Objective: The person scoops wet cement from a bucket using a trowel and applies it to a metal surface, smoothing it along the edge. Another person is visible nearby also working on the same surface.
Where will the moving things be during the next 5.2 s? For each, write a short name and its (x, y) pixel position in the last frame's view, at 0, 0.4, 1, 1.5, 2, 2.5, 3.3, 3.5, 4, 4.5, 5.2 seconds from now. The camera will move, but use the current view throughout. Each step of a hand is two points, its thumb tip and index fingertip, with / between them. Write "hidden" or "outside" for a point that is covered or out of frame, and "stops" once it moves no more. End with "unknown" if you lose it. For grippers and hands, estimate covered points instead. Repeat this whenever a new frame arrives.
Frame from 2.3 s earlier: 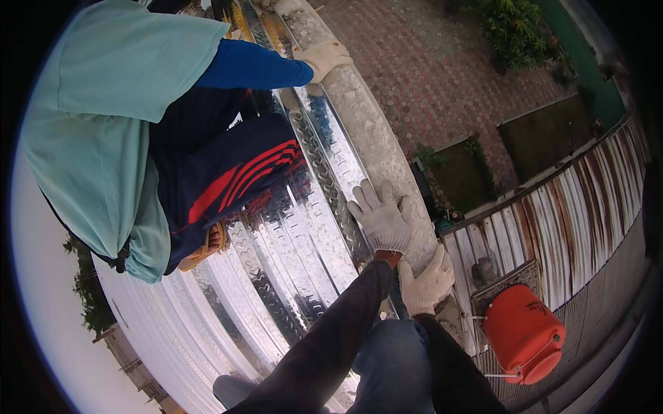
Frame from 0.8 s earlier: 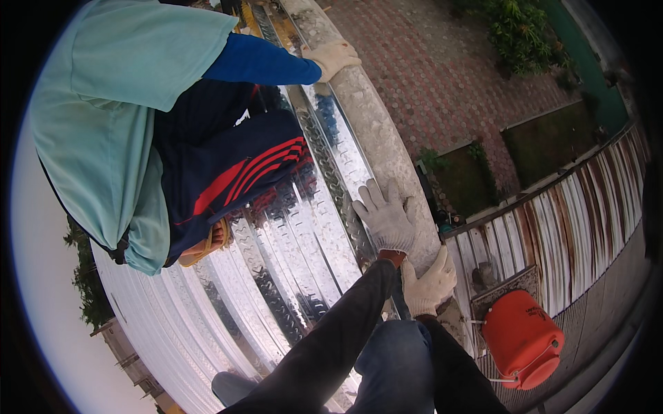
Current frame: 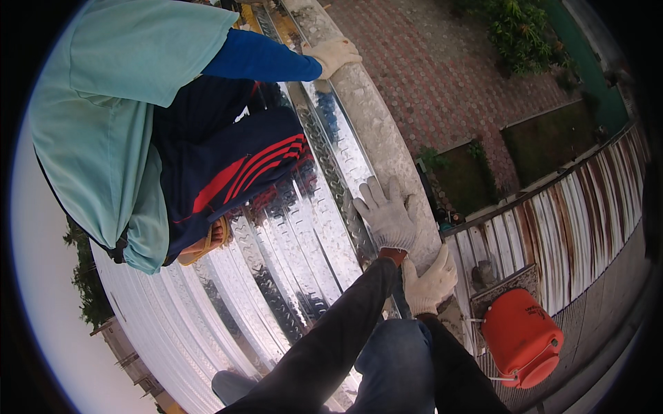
left hand: (412, 198)/(389, 178) (412, 199)/(390, 178) (411, 197)/(390, 178) (411, 197)/(387, 177) (410, 199)/(390, 178) (411, 197)/(390, 177) (412, 197)/(388, 178) (413, 197)/(389, 178) (412, 196)/(390, 177) (417, 192)/(393, 174) (296, 336)/(286, 304)

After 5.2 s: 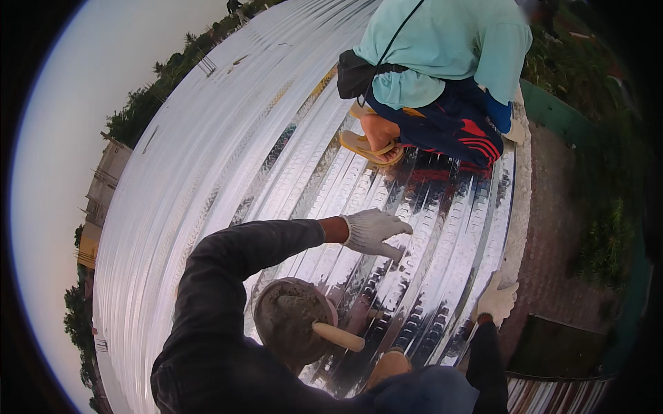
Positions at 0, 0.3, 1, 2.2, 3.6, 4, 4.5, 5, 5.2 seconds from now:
bucket of wet cement: (295, 321) (295, 321) (289, 314) (311, 324) (303, 305) (303, 302) (304, 304) (293, 304) (290, 303)
trowel with wooden handle: (329, 333) (329, 333) (329, 333) (353, 329) (321, 302) (321, 334) (321, 328) (460, 324) (509, 301)
left hand: (396, 257)/(407, 230) (268, 265)/(272, 256) (256, 265)/(266, 276) (295, 274)/(299, 284) (273, 262)/(286, 268) (273, 255)/(288, 265) (265, 256)/(278, 269) (249, 260)/(270, 267) (246, 260)/(264, 268)
right hand: (498, 271)/(518, 282) (495, 263)/(515, 275) (404, 326)/(421, 317) (364, 349)/(384, 348) (339, 336)/(359, 334) (319, 347)/(339, 356) (324, 346)/(343, 348) (455, 344)/(454, 362) (498, 315)/(506, 325)

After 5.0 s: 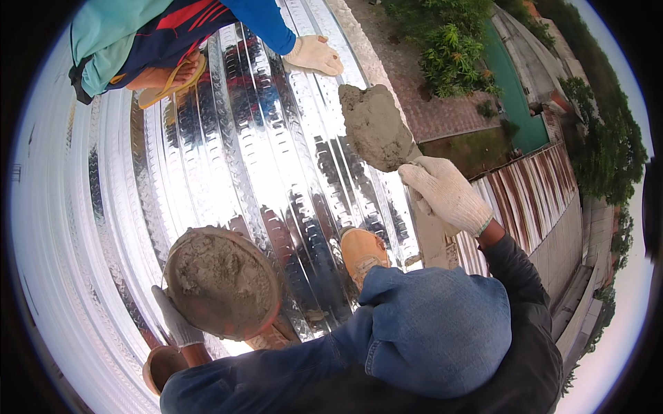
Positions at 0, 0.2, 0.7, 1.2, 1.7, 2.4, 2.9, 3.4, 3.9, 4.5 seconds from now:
bucket of wet cement: (223, 284) (217, 289) (212, 301) (213, 295) (216, 289) (215, 289) (237, 265) (241, 259) (234, 265) (219, 273)
trowel with wooden handle: (392, 148) (413, 112) (403, 103) (411, 110) (411, 111) (387, 144) (298, 197) (290, 266) (276, 272) (439, 144)
left hand: (153, 288)/(175, 274) (151, 291)/(172, 281) (158, 289)/(177, 288) (186, 287)/(205, 290) (214, 281)/(231, 283) (171, 249)/(188, 254) (165, 244)/(181, 248) (171, 227)/(190, 231) (156, 249)/(175, 247) (148, 256)/(171, 250)
right hand: (404, 170)/(416, 192) (413, 130)/(426, 135) (413, 117)/(418, 106) (438, 135)/(437, 129) (421, 136)/(423, 123) (394, 161)/(385, 164) (345, 223)/(352, 202) (297, 281)/(314, 268) (294, 286)/(321, 289) (438, 175)/(441, 178)

